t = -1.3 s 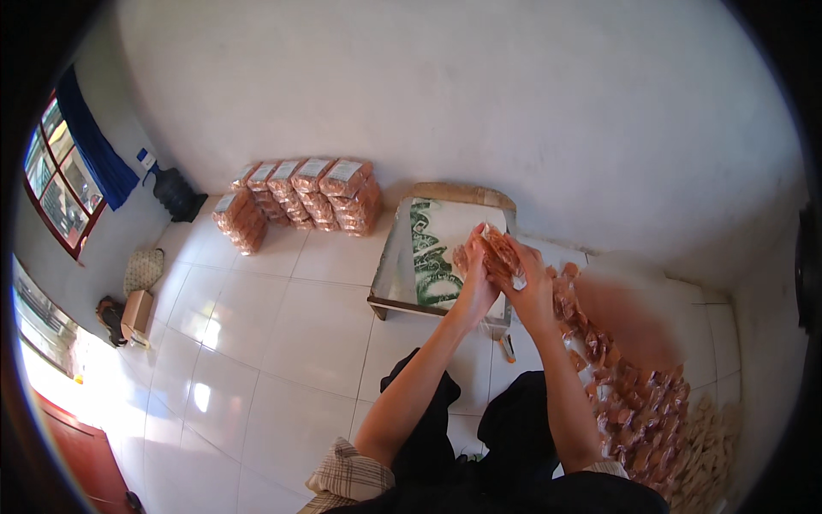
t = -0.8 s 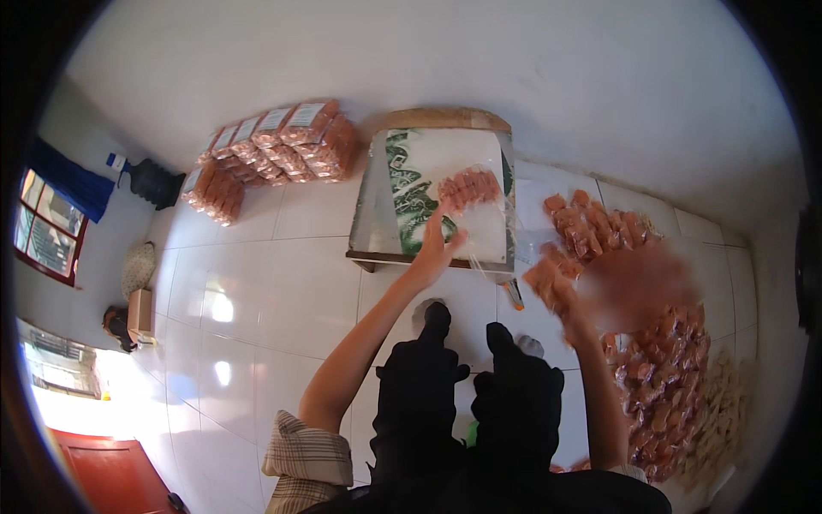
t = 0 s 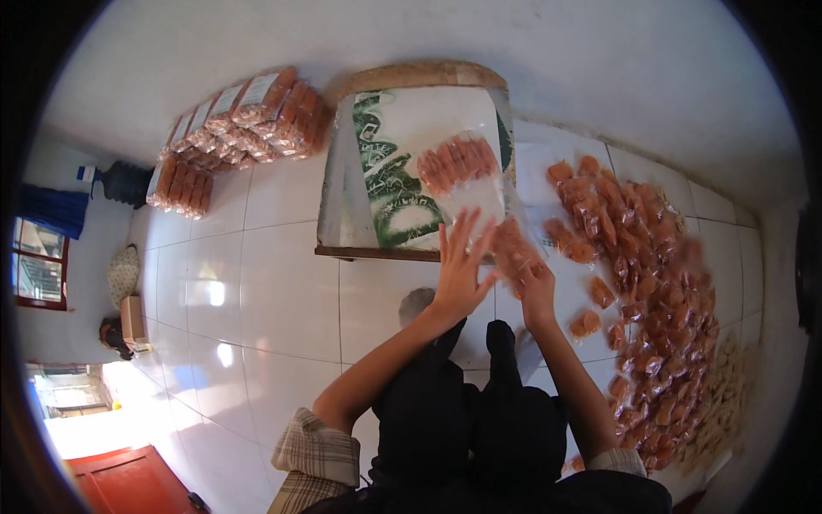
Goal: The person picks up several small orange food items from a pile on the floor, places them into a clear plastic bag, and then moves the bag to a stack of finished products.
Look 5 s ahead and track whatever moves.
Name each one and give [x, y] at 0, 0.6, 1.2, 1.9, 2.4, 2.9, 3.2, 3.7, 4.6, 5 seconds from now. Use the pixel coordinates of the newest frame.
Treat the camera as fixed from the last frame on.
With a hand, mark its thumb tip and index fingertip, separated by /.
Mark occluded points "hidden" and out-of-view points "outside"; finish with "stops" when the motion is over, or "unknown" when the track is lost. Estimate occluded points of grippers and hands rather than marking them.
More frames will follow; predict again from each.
bunch of orange snack packets: [514, 252] [523, 260] [548, 289] [539, 308] [521, 300] [535, 287] [515, 292] [522, 292] [499, 256] [495, 218]
left hand: [493, 255]/[484, 215] [449, 207]/[429, 204] [484, 248]/[434, 215] [483, 286]/[501, 243] [483, 271]/[494, 239] [477, 273]/[489, 247] [484, 279]/[494, 256] [470, 283]/[475, 267] [475, 279]/[468, 277] [465, 214]/[431, 192]
right hand: [518, 255]/[516, 245] [545, 263]/[527, 256] [557, 291]/[560, 281] [560, 304]/[545, 304] [544, 295]/[527, 297] [557, 290]/[538, 289] [539, 291]/[518, 292] [545, 291]/[525, 292] [510, 265]/[509, 261] [494, 231]/[509, 205]

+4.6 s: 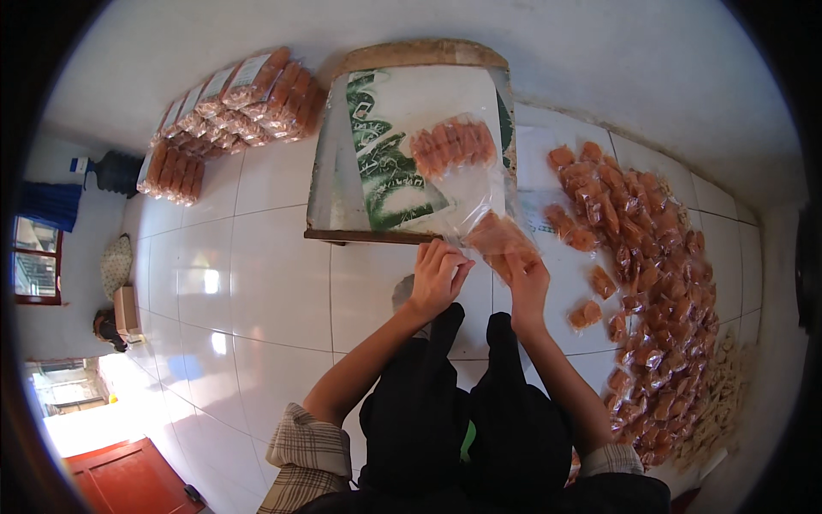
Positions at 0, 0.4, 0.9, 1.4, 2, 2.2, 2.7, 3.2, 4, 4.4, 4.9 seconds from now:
bunch of orange snack packets: [498, 239] [494, 200] [496, 173] [494, 179] [497, 170] [495, 170] [493, 177] stops
handful of orange snack packets: hidden hidden hidden hidden hidden hidden hidden [582, 311] [610, 245] [571, 229] [535, 235]
left hand: [472, 263]/[465, 261] [462, 195]/[428, 172] [458, 187]/[419, 172] [455, 217]/[429, 197] [490, 139]/[492, 130] [495, 160]/[491, 137] [504, 182]/[511, 152] [584, 288]/[605, 278] [608, 231]/[597, 218] [552, 214]/[546, 192] [528, 202]/[527, 194]
right hand: [509, 249]/[508, 245] [493, 214]/[509, 187] [496, 191]/[517, 169] [495, 195]/[513, 171] [498, 196]/[515, 171] [491, 191]/[509, 164] [550, 271]/[556, 252] [569, 316]/[595, 321] [606, 256]/[634, 241] [553, 251]/[590, 222] [519, 253]/[554, 205]

